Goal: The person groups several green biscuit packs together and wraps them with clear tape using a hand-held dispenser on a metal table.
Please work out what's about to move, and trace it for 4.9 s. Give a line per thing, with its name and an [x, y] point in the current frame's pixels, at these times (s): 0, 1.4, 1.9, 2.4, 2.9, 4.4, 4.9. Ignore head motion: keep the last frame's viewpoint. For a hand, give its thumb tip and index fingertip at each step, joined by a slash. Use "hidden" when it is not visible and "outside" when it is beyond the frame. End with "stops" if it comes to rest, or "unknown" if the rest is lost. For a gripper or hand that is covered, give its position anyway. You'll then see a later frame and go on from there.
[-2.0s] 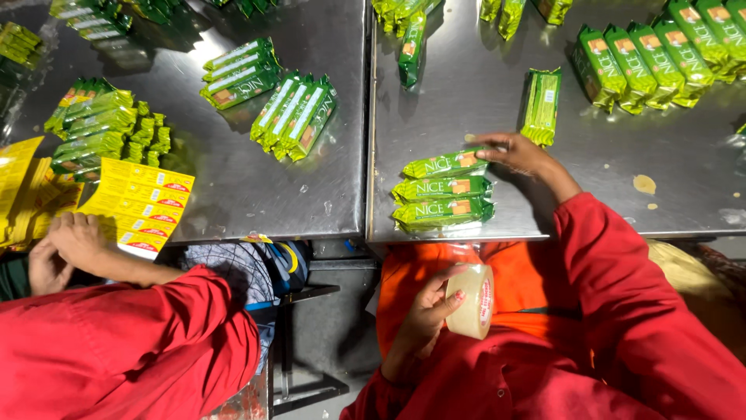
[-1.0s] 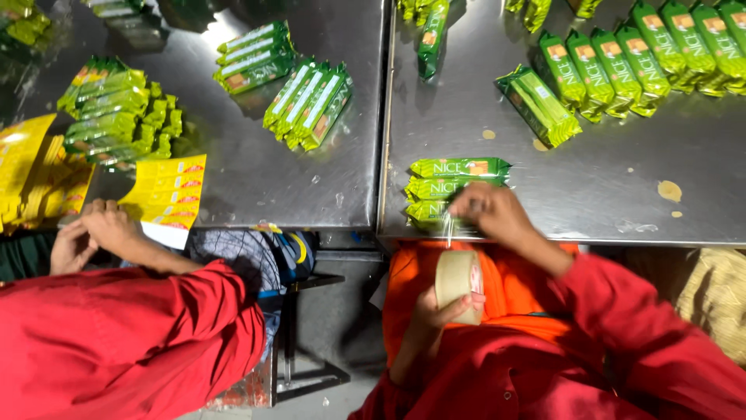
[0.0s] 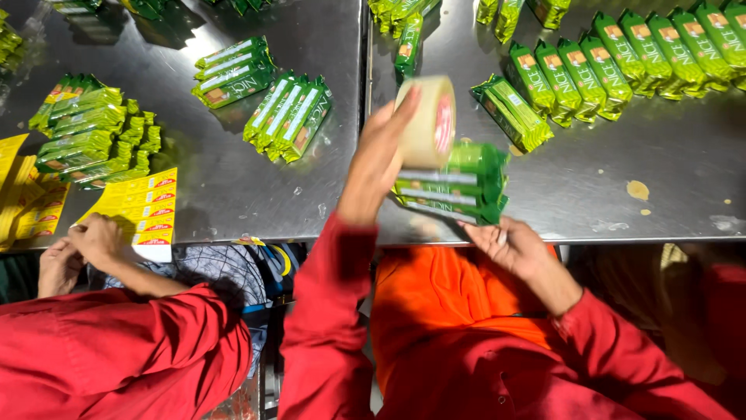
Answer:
roll of clear tape: [427, 121] [453, 260] [448, 267] stops
bundle of green biscuit packs: [452, 184] [444, 198] [444, 198] [455, 181] [334, 130] [250, 75] [250, 75]
bundle of green biscuit packs: hidden hidden hidden hidden hidden [463, 104] [449, 177]
small dark cutter blade: [501, 237] hidden hidden [494, 227] [499, 206] hidden hidden
left hand: [416, 104]/[433, 101] [441, 246]/[438, 235] [435, 256]/[425, 253] [432, 218]/[433, 186] [336, 165]/[319, 147] [458, 107]/[437, 70] [429, 208]/[453, 142]
right hand: [490, 217]/[470, 213] [524, 175]/[524, 173] [450, 250]/[445, 242] [496, 228]/[494, 219] [506, 215]/[499, 205] [482, 115]/[485, 110] [486, 170]/[487, 151]

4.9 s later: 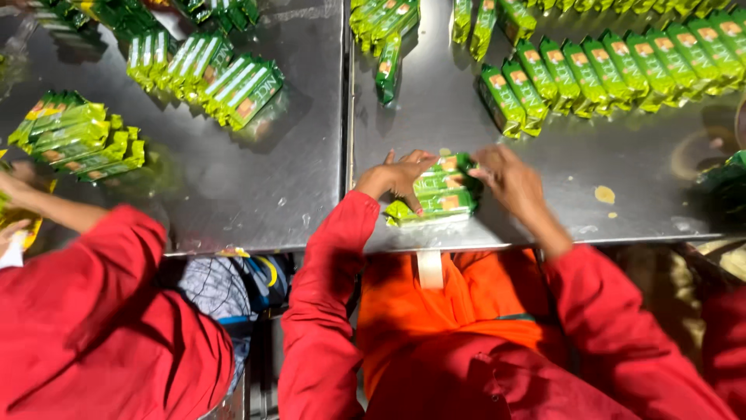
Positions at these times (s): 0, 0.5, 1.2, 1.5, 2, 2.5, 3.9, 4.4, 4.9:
roll of clear tape: [430, 268] [429, 268] [427, 293] [423, 293] [440, 297] [428, 274] [419, 147] [426, 148] [436, 296]
bundle of green biscuit packs: [436, 189] [431, 194] [425, 212] [426, 215] [427, 212] [427, 212] [427, 208] [431, 208] [425, 214]
left hand: [418, 219]/[439, 156] [432, 274]/[417, 253] [426, 296]/[421, 263] [422, 293]/[416, 260] [434, 290]/[432, 270] [437, 283]/[442, 272] [420, 137]/[426, 141] [423, 133]/[428, 143] [430, 279]/[437, 286]
right hand: [471, 180]/[470, 162] [451, 200]/[446, 162] [443, 214]/[437, 184] [440, 209]/[433, 187] [438, 249]/[433, 255] [424, 169]/[431, 170] [446, 191]/[445, 175] stops

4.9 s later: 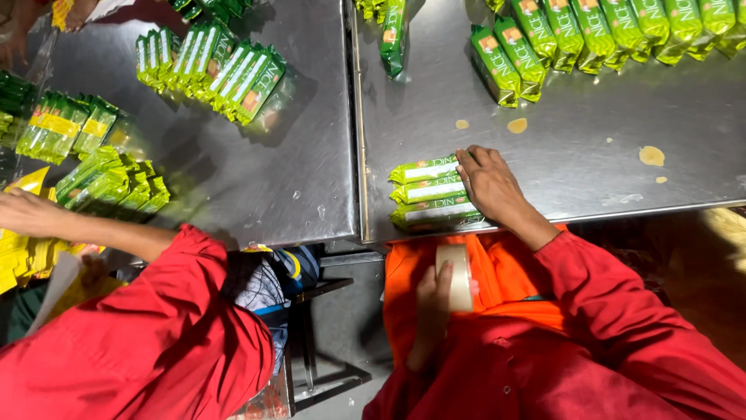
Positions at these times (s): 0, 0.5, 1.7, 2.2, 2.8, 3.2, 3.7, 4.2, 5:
roll of clear tape: [453, 278] [455, 250] [446, 249] [446, 249] [446, 249] [446, 249] [446, 249] [447, 248] [443, 279]
bundle of green biscuit packs: [438, 194] [439, 188] [434, 164] [215, 106] stops
bundle of green biscuit packs: hidden hidden hidden hidden [407, 98] [424, 133] [427, 176] [425, 180] [426, 193]
small dark cutter blade: hidden hidden [486, 205] [477, 175] hidden hidden hidden hidden hidden
left hand: [446, 260]/[454, 266] [445, 233]/[447, 227] [422, 193]/[425, 168] [319, 112]/[311, 102] [417, 120]/[396, 110] [438, 137]/[397, 103] [413, 216]/[437, 140] [443, 243]/[439, 234] [444, 278]/[443, 255]
right hand: [460, 170]/[459, 151] [495, 187]/[487, 186] [495, 208]/[488, 202] [485, 173]/[480, 173] [432, 108]/[431, 85] [445, 177]/[441, 154] [531, 150]/[521, 146] [447, 162]/[440, 142] [439, 185]/[435, 147]

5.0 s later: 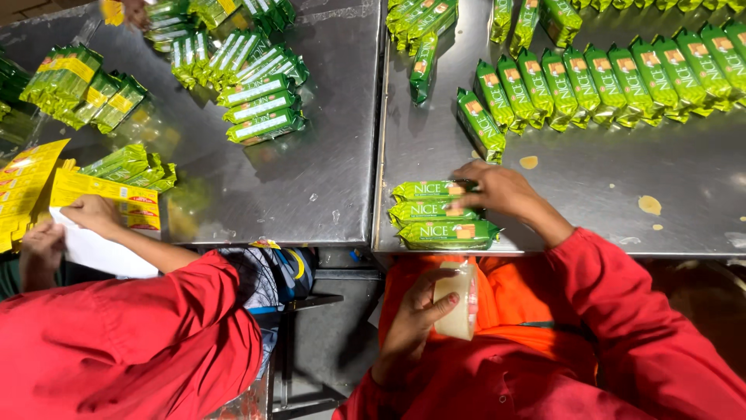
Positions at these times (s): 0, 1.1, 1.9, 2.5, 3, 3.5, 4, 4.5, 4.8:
roll of clear tape: [455, 300] [464, 302] [459, 292] [445, 276] [451, 144] [445, 156] [464, 281] [459, 275] [455, 270]
bundle of green biscuit packs: [443, 216] [444, 205] [448, 217] [450, 217] [455, 206] [452, 214] [455, 208] [455, 208] [451, 203]
left hand: [456, 299]/[457, 276] [464, 296]/[468, 277] [463, 291]/[456, 271] [446, 280]/[454, 265] [461, 133]/[452, 137] [448, 152]/[453, 156] [453, 266]/[449, 261] [447, 266]/[440, 254] [425, 259]/[416, 254]
right hand: [457, 209]/[456, 173] [467, 184]/[463, 167] [461, 233]/[462, 230] [463, 179]/[458, 184] [502, 231]/[487, 229] [476, 190]/[474, 171] [500, 174]/[498, 170] [473, 266]/[469, 256] [482, 245]/[476, 238]

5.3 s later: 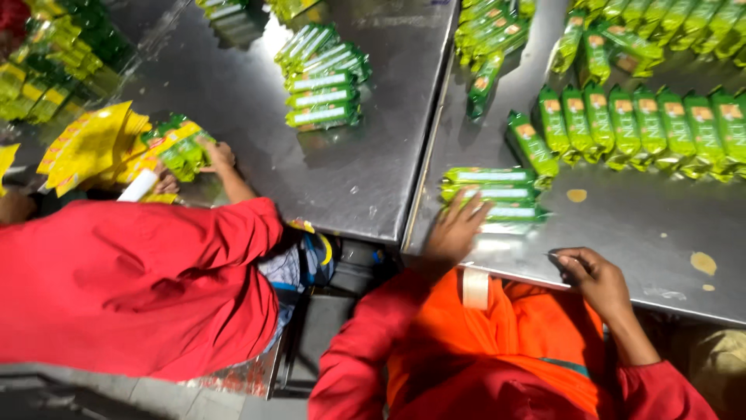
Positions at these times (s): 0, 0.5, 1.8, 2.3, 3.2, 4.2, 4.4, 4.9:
roll of clear tape: [474, 288] [474, 288] [474, 288] [474, 288] [486, 325] [468, 289] [464, 227] [497, 168]
bundle of green biscuit packs: [494, 195] [346, 134] stops
bundle of green biscuit packs: hidden hidden [480, 209] [478, 231] [477, 224] [475, 230] [501, 232] [483, 225]
small dark cutter blade: [554, 255] [564, 232] hidden [543, 216] hidden hidden hidden hidden
left hand: [477, 228]/[489, 202] [478, 144]/[477, 133] [476, 242]/[519, 188] [449, 291]/[447, 251] [485, 323]/[490, 305] [476, 295]/[481, 275] [456, 223]/[469, 212] [501, 159]/[494, 171]
right hand: [563, 259]/[558, 256] [574, 237]/[561, 234] [605, 217]/[586, 218] [526, 218]/[529, 207] [503, 287]/[494, 278] [493, 197]/[484, 201] [528, 205]/[515, 211] [522, 250]/[509, 244]

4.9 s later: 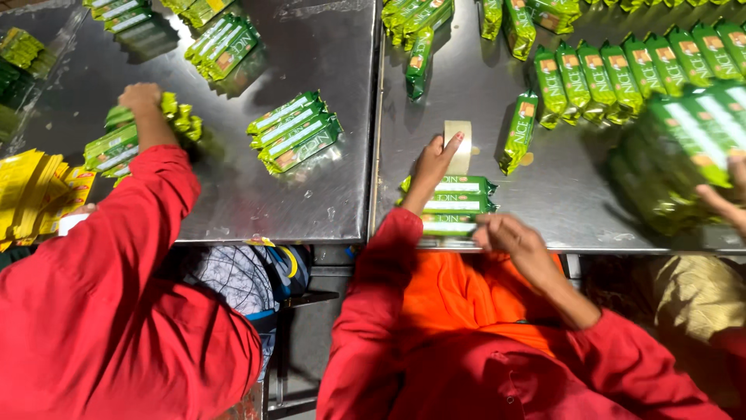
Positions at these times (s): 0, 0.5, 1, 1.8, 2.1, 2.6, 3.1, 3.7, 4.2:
roll of clear tape: [457, 146] [453, 188] [455, 268] [446, 269] [446, 269] [446, 269] [446, 269] hidden hidden
bundle of green biscuit packs: [450, 205] [438, 200] [447, 200] [430, 199] [444, 189] [301, 151] [339, 34] stops
tall stack of green biscuit packs: [688, 152] [688, 152] [688, 152] [688, 152] [688, 152] [688, 152] [688, 152] [745, 105] [720, 117]
left hand: [459, 137]/[454, 149] [447, 191]/[449, 191] [445, 255]/[444, 243] [435, 240]/[429, 211] [447, 210]/[446, 188] [337, 180]/[318, 163] [514, 146]/[512, 137] [593, 134]/[582, 152] [608, 119]/[617, 134]
right hand: [491, 226]/[478, 221] [468, 187]/[467, 166] [517, 169]/[514, 168] [486, 229]/[486, 225] [505, 232]/[505, 228] [497, 225]/[494, 218] [718, 215]/[713, 210] [719, 192]/[713, 185] [686, 186]/[681, 169]

